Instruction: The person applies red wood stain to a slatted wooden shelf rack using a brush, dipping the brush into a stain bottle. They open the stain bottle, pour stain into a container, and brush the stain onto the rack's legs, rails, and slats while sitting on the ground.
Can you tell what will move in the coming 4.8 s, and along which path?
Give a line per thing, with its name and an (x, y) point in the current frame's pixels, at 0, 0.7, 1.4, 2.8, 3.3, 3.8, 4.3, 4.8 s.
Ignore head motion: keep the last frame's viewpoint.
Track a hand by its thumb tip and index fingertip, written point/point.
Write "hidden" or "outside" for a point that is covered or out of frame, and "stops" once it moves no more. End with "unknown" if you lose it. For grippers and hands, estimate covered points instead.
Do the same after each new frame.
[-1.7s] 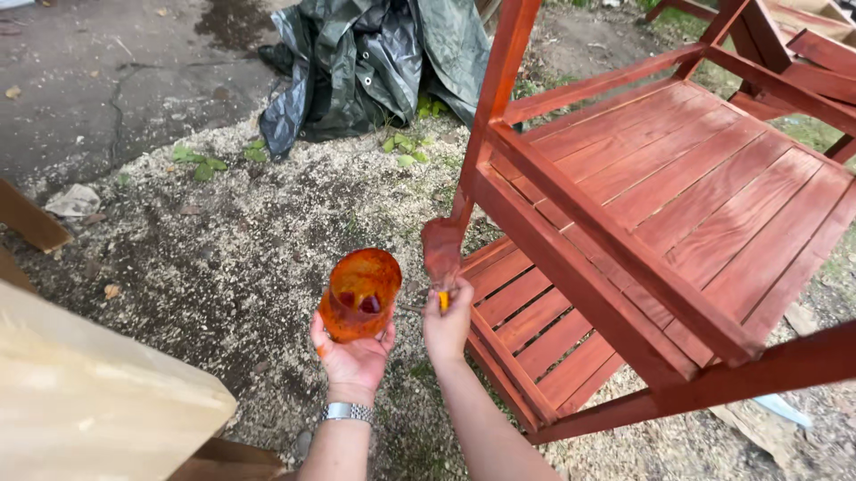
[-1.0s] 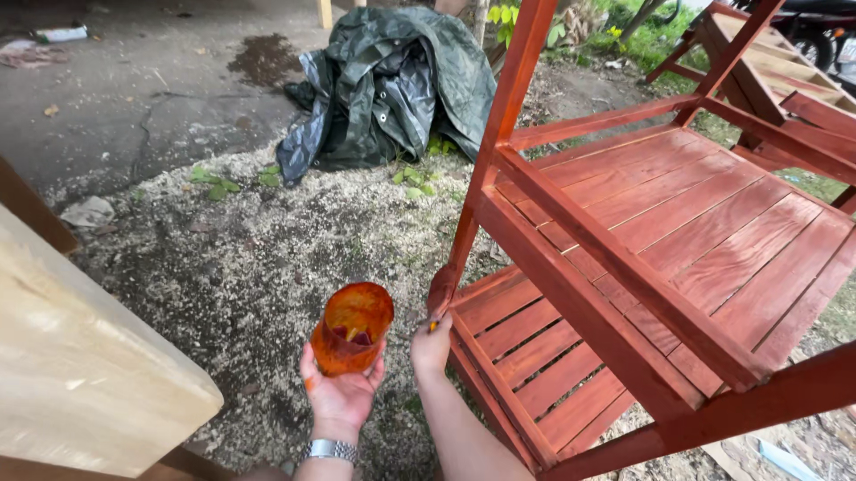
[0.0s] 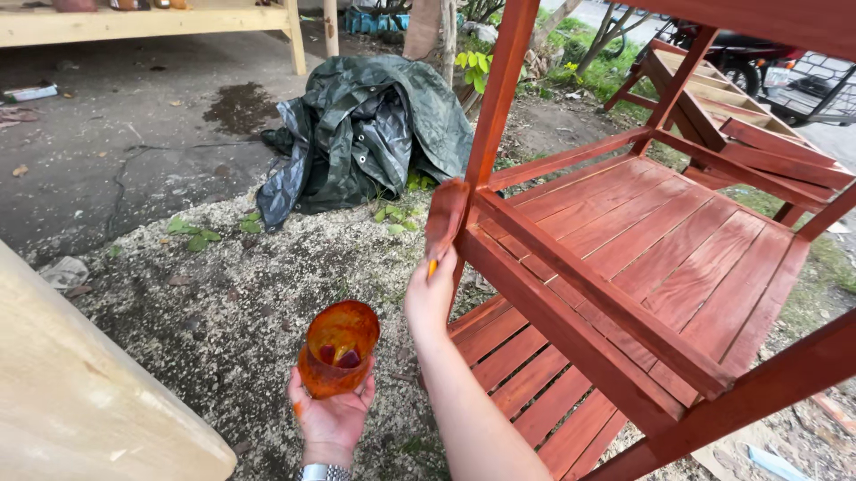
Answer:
orange-stained plastic container: (338, 349) (355, 329) (347, 330) (395, 331) (423, 340) (479, 358) (431, 358) (375, 348)
paintbrush with yellow and black handle: (441, 232) (463, 164) (456, 230) (479, 254) (621, 400) (663, 419) (507, 372) (500, 299)
left hand: (293, 364)/(330, 343) (309, 339)/(347, 320) (301, 342)/(340, 326) (341, 335)/(395, 320) (371, 340)/(418, 326) (427, 354)/(475, 346) (384, 359)/(434, 344) (324, 353)/(378, 332)
right hand: (427, 260)/(445, 239) (446, 198)/(460, 178) (434, 262)/(446, 245) (477, 267)/(497, 236) (590, 448)/(632, 412) (639, 477)/(673, 440) (496, 404)/(513, 370) (492, 303)/(512, 279)

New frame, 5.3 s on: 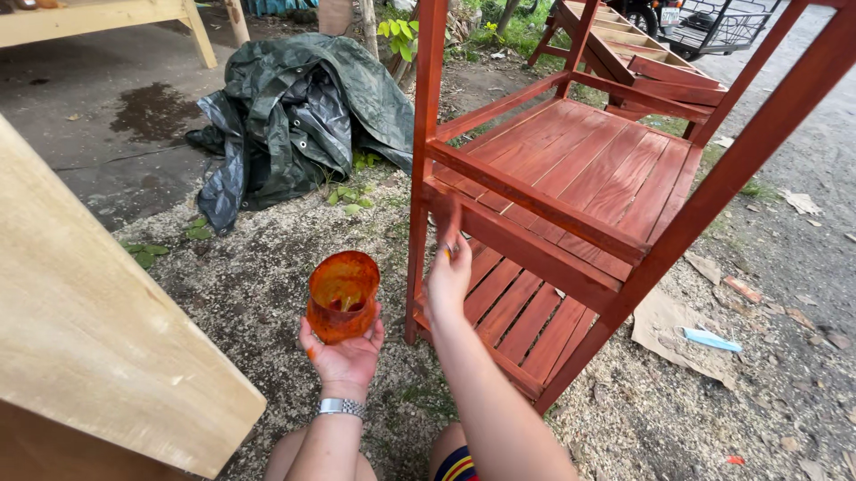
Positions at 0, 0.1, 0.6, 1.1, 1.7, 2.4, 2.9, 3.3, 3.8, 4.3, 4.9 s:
paintbrush with yellow and black handle: (449, 230) (445, 246) (423, 245) (426, 245) (426, 225) (433, 227) (433, 234) (438, 231) (436, 222) (434, 187) (440, 202)
right hand: (445, 240)/(451, 232) (436, 258)/(450, 236) (422, 246)/(425, 236) (424, 267)/(425, 242) (423, 268)/(417, 229) (427, 272)/(426, 231) (426, 271)/(425, 236) (434, 265)/(434, 230) (421, 237)/(434, 199) (414, 207)/(430, 183) (428, 221)/(444, 187)

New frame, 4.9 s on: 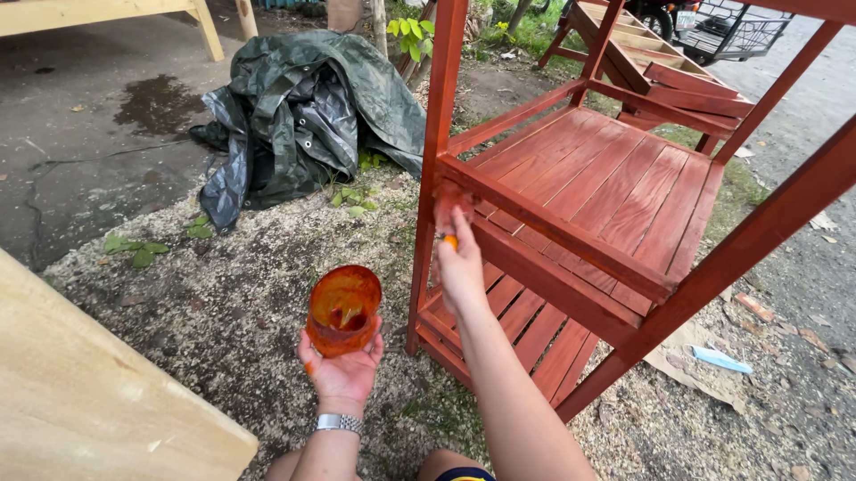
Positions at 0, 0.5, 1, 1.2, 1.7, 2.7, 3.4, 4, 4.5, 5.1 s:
orange-stained plastic container: (344, 310) (349, 313) (358, 311) (355, 311) (367, 324) (380, 284) (380, 270) (364, 280) (362, 287) (363, 287)
paintbrush with yellow and black handle: (451, 218) (440, 206) (441, 240) (447, 315) (397, 319) (437, 296) (447, 215) (446, 230) (445, 217) (444, 209)
left hand: (299, 324)/(340, 302) (304, 325)/(345, 305) (308, 307)/(339, 282) (308, 300)/(336, 274) (326, 300)/(356, 281) (340, 283)/(369, 274) (335, 270)/(368, 264) (318, 286)/(353, 278) (316, 293)/(350, 291) (317, 293)/(354, 289)
right hand: (438, 238)/(454, 202) (430, 238)/(450, 197) (446, 266)/(451, 219) (486, 356)/(461, 309) (424, 328)/(412, 315) (466, 313)/(451, 301) (448, 228)/(458, 208) (452, 242)/(456, 221) (452, 243)/(454, 217) (455, 232)/(447, 222)

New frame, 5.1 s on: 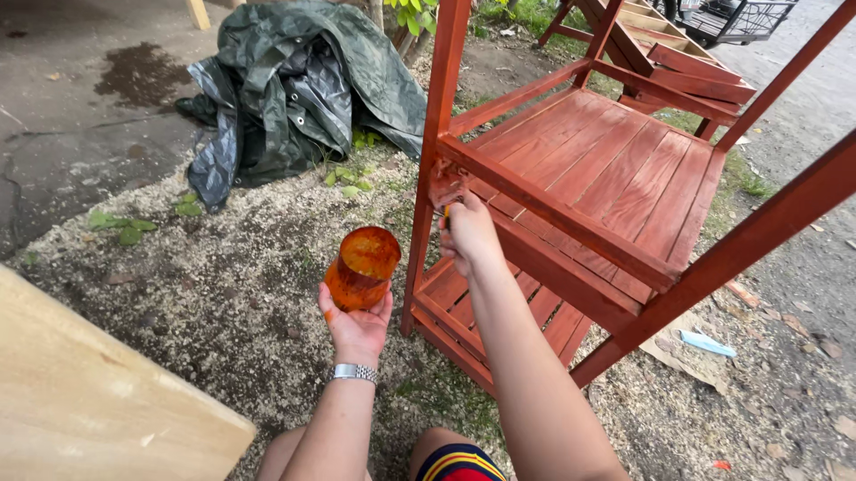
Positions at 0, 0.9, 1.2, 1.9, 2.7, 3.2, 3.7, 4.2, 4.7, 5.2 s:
orange-stained plastic container: (362, 269) (369, 270) (364, 264) (372, 265) (361, 272) (378, 273) (387, 281) (434, 287) (438, 289) (424, 299)
paintbrush with yellow and black handle: (447, 191) (453, 231) (455, 186) (452, 179) (440, 185) (514, 233) (485, 215) (588, 292) (602, 310) (572, 341)
left hand: (316, 274)/(353, 271) (319, 272)/(358, 264) (315, 268)/(352, 262) (319, 262)/(361, 256) (311, 272)/(353, 264) (328, 277)/(362, 268) (337, 281)/(372, 275) (388, 284)/(422, 276) (391, 288)/(424, 282) (380, 298)/(417, 289)
right hand: (457, 215)/(450, 204) (472, 258)/(468, 234) (486, 190)/(496, 185) (466, 179)/(475, 171) (434, 220)/(437, 211) (499, 260)/(503, 253) (471, 244)/(476, 238) (549, 319)/(561, 311) (565, 330)/(579, 319) (518, 378)/(530, 361)

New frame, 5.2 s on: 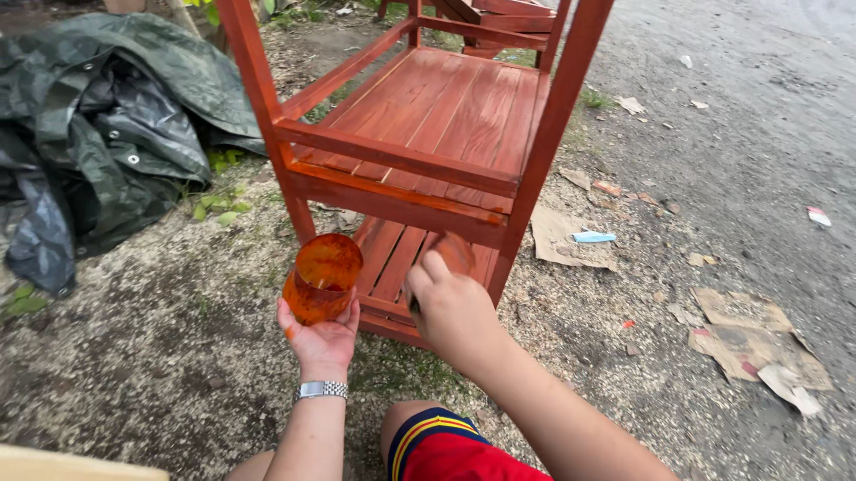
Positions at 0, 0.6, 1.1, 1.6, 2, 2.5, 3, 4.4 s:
orange-stained plastic container: (322, 279) (270, 294) (275, 292) (242, 300) (288, 288) (361, 275) (392, 273) (372, 274)
paintbrush with yellow and black handle: (448, 259) (324, 212) (423, 256) (311, 203) (418, 236) (475, 277) (524, 296) (510, 263)
left hand: (276, 293)/(315, 274) (216, 315)/(258, 291) (222, 316)/(264, 294) (186, 328)/(227, 301) (240, 308)/(278, 285) (317, 287)/(351, 273) (350, 285)/(382, 275) (330, 286)/(361, 271)
right hand: (417, 308)/(420, 289) (334, 266)/(315, 259) (405, 312)/(402, 304) (305, 254)/(293, 246) (422, 290)/(418, 283) (460, 344)/(456, 332) (511, 354)/(504, 341) (488, 299)/(481, 283)

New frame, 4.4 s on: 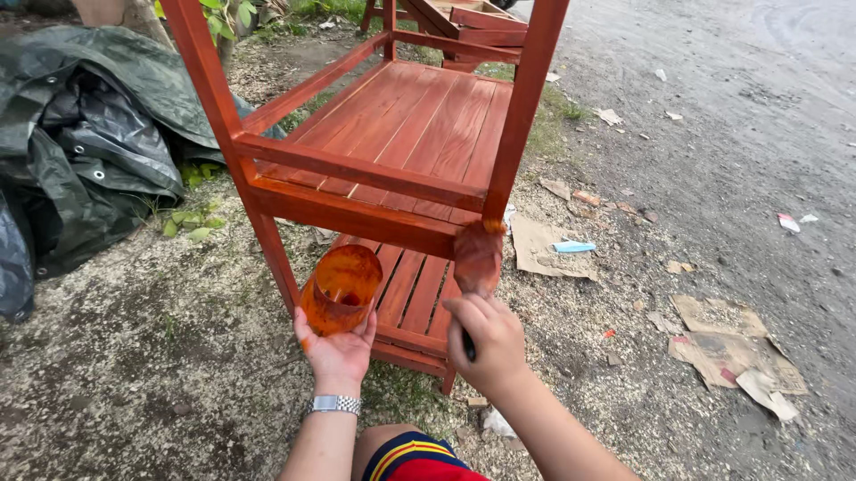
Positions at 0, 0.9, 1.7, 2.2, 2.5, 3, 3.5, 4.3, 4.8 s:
orange-stained plastic container: (341, 290) (370, 247) (373, 205) (358, 224) (357, 230) (348, 256) (366, 304) (372, 308) (358, 324)
paintbrush with yellow and black handle: (475, 278) (510, 192) outside (494, 260) (535, 197) (494, 276) (473, 333) (479, 318) (460, 372)
left hand: (294, 304)/(330, 288) (324, 264)/(365, 241) (323, 225)/(363, 202) (314, 247)/(355, 228) (312, 250)/(355, 227) (304, 281)/(346, 257) (322, 319)/(363, 300) (327, 318)/(368, 299) (315, 337)/(356, 319)
right hand: (454, 315)/(445, 299) (490, 243)/(481, 209) (540, 13)/outside (487, 296)/(484, 289) (537, 243)/(531, 233) (492, 312)/(486, 305) (472, 381)/(467, 367) (476, 360)/(484, 361) (454, 403)/(460, 401)

